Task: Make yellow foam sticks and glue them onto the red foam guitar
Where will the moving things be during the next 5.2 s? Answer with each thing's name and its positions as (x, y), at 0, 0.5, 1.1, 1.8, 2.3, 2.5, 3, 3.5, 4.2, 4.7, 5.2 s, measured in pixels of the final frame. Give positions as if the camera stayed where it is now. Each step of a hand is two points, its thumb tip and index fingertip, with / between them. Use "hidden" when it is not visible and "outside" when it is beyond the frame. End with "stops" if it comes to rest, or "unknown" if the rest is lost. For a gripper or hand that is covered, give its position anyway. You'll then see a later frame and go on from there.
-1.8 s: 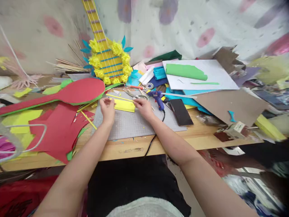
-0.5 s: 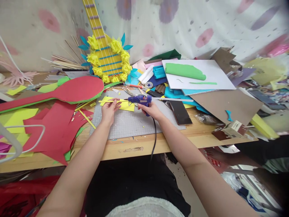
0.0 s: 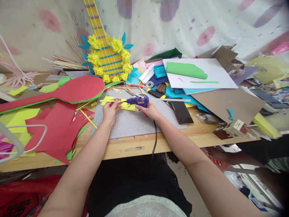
blue hot glue gun: (140, 101) (140, 101) (140, 101) (156, 92) (158, 90) (158, 92) (158, 94) stops
left hand: (118, 99)/(118, 99) (118, 99)/(118, 99) (118, 99)/(117, 99) (111, 97)/(111, 98) (113, 98)/(112, 99) (113, 98)/(112, 99) (116, 98)/(114, 100) (119, 100)/(117, 101) (122, 101)/(120, 101) (121, 101)/(119, 102) (118, 98)/(117, 102)
right hand: (136, 106)/(136, 105) (135, 106)/(136, 105) (135, 106)/(137, 106) (152, 95)/(155, 96) (154, 92)/(155, 96) (154, 95)/(158, 96) (155, 102)/(165, 97) (123, 104)/(126, 102) (123, 103)/(130, 105) (137, 93)/(138, 99) (129, 104)/(132, 101)

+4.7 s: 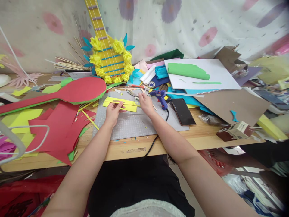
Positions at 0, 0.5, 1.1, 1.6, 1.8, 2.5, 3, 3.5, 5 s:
yellow covered stick: (122, 103) (118, 103) (115, 104) (116, 102) (117, 102) (119, 100) (117, 103) (111, 109) (99, 111)
white-handled scissors: (139, 98) (142, 98) (142, 98) (142, 98) (142, 98) (142, 98) (142, 98) (142, 98) (126, 94)
left hand: (123, 102)/(121, 102) (120, 99)/(118, 103) (125, 103)/(122, 103) (123, 102)/(120, 103) (122, 102)/(119, 103) (120, 101)/(113, 101) (112, 99)/(107, 100) unknown
right hand: (139, 94)/(139, 100) (131, 105)/(133, 102) (127, 107)/(128, 110) (128, 104)/(129, 108) (127, 108)/(130, 111) (127, 112)/(129, 114) (127, 112)/(130, 114) (122, 115)/(122, 114) (134, 92)/(134, 92)

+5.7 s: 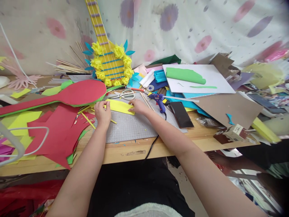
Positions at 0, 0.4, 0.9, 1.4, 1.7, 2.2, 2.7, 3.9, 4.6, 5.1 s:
yellow covered stick: (111, 120) (111, 120) (111, 120) (111, 120) (111, 120) (111, 120) (111, 120) (104, 119) (96, 119) (96, 119)
folded yellow sheet: (120, 107) (120, 105) (122, 106) (125, 110) (125, 109) (127, 109) stops
bare wooden stick: (147, 102) (147, 102) (147, 102) (147, 101) (147, 102) (131, 107) (117, 101) (126, 117) (135, 110) (120, 105)
left hand: (109, 103)/(109, 104) (108, 102)/(109, 103) (106, 101)/(107, 104) (120, 111)/(120, 108) (123, 114)/(124, 110) (120, 106)/(121, 102) (117, 97)/(116, 98) (101, 113)/(100, 106) (127, 111)/(131, 111) (116, 102)/(115, 102)
right hand: (129, 111)/(129, 105) (131, 106)/(131, 104) (133, 111)/(132, 111) (147, 103)/(151, 107) (151, 108)/(152, 105) (141, 113)/(141, 113) (140, 109)/(140, 113) (137, 116)/(137, 116) (140, 108)/(139, 109) (156, 104)/(161, 103)

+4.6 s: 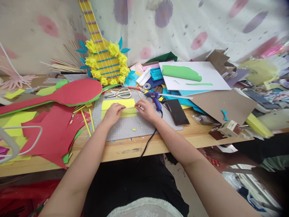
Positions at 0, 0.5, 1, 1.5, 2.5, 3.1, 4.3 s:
blue hot glue gun: (154, 96) (153, 96) (142, 106) (139, 110) (138, 109) (138, 108) (142, 103)
bare wooden stick: (128, 108) (113, 104) (114, 105) (115, 105) (118, 109) (121, 111) (123, 116)
left hand: (123, 110)/(127, 110) (112, 101)/(110, 101) (113, 102)/(112, 103) (114, 103)/(113, 103) (119, 104)/(117, 105) (123, 107)/(121, 108) (125, 112)/(124, 112)
right hand: (135, 107)/(135, 108) (152, 102)/(157, 101) (142, 110)/(143, 114) (139, 115)/(142, 119) (138, 115)/(142, 118) (138, 114)/(144, 117) (140, 109)/(146, 112)

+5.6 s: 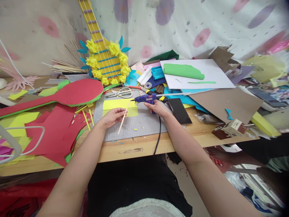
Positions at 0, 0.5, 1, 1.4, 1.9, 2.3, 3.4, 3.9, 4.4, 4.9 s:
blue hot glue gun: (147, 98) (157, 94) (157, 96) stops
bare wooden stick: (124, 116) (117, 108) (115, 101) (125, 112) (126, 115) (126, 115) (121, 116) stops
left hand: (127, 113)/(127, 112) (118, 104)/(118, 103) (119, 101)/(118, 99) (121, 113)/(123, 115) (123, 114)/(124, 116) (124, 114)/(124, 116) (114, 112)/(115, 112) (113, 116)/(115, 117) stops
right hand: (143, 103)/(150, 107) (153, 97)/(156, 100) (156, 107)/(164, 104) (138, 108)/(139, 109) (138, 110)/(137, 111) (138, 113)/(137, 113) stops

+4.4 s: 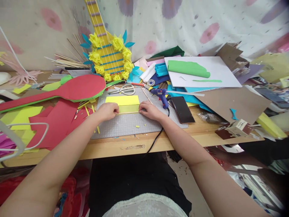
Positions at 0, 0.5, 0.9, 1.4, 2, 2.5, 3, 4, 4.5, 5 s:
bare wooden stick: (124, 113) (123, 113) (124, 113) (127, 112) (128, 112) (131, 111) (132, 112) hidden hidden hidden
left hand: (114, 112)/(117, 114) (114, 112)/(117, 114) (123, 114)/(121, 112) (125, 112)/(126, 111) (126, 110)/(127, 107) (130, 113)/(131, 113) (129, 111)/(131, 113) (129, 112)/(130, 113) stops
right hand: (140, 111)/(140, 112) (140, 111)/(139, 112) (139, 111)/(138, 111) (140, 108)/(138, 108) (135, 112)/(134, 112) (135, 112)/(134, 112) (141, 112)/(136, 108) stops

